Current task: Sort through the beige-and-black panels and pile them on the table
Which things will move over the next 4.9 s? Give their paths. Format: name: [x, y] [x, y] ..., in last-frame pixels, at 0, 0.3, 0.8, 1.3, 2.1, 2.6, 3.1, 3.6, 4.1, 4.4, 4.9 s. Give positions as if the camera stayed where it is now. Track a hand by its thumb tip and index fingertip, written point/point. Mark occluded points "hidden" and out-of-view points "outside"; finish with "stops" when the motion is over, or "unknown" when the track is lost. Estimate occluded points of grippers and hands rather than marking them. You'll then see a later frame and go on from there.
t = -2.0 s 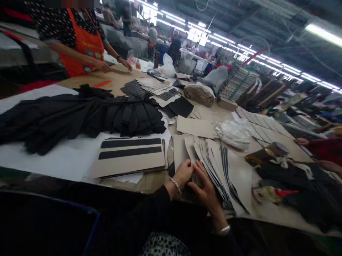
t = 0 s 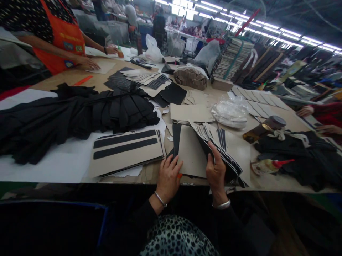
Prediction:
fanned stack of beige-and-black panels: [218, 149] [218, 148] [211, 151] [210, 152] [210, 154] [213, 153] [212, 154] [213, 148] [214, 146] [209, 146] [214, 149]
left hand: [178, 173]/[184, 163] [180, 174]/[178, 162] [179, 174]/[177, 164] [178, 177]/[179, 167] [179, 186]/[180, 171] [189, 175]/[192, 167] [194, 162]/[197, 161] [172, 173]/[167, 166] [175, 170]/[174, 164] [187, 164]/[182, 153] [201, 152]/[202, 146]
right hand: [210, 154]/[209, 143] [209, 155]/[209, 143] [201, 167]/[193, 152] [192, 172]/[182, 165] [191, 170]/[182, 164] [196, 169]/[190, 160] [197, 168]/[196, 156] [209, 157]/[210, 147] [209, 156]/[210, 147] [205, 158]/[205, 148] [204, 161]/[206, 150]

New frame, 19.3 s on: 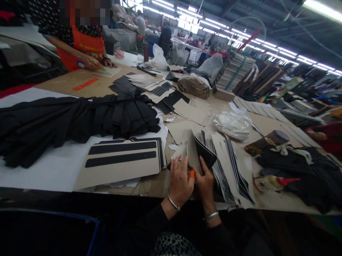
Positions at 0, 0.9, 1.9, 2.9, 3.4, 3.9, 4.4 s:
left hand: [188, 173]/[189, 157] [184, 168]/[180, 156] [190, 169]/[193, 158] [186, 168]/[181, 157] [196, 178]/[197, 162] [195, 178]/[198, 161] [196, 174]/[199, 157]
right hand: [193, 167]/[201, 157] [200, 166]/[200, 160] [200, 166]/[200, 160] [201, 167]/[201, 160] stops

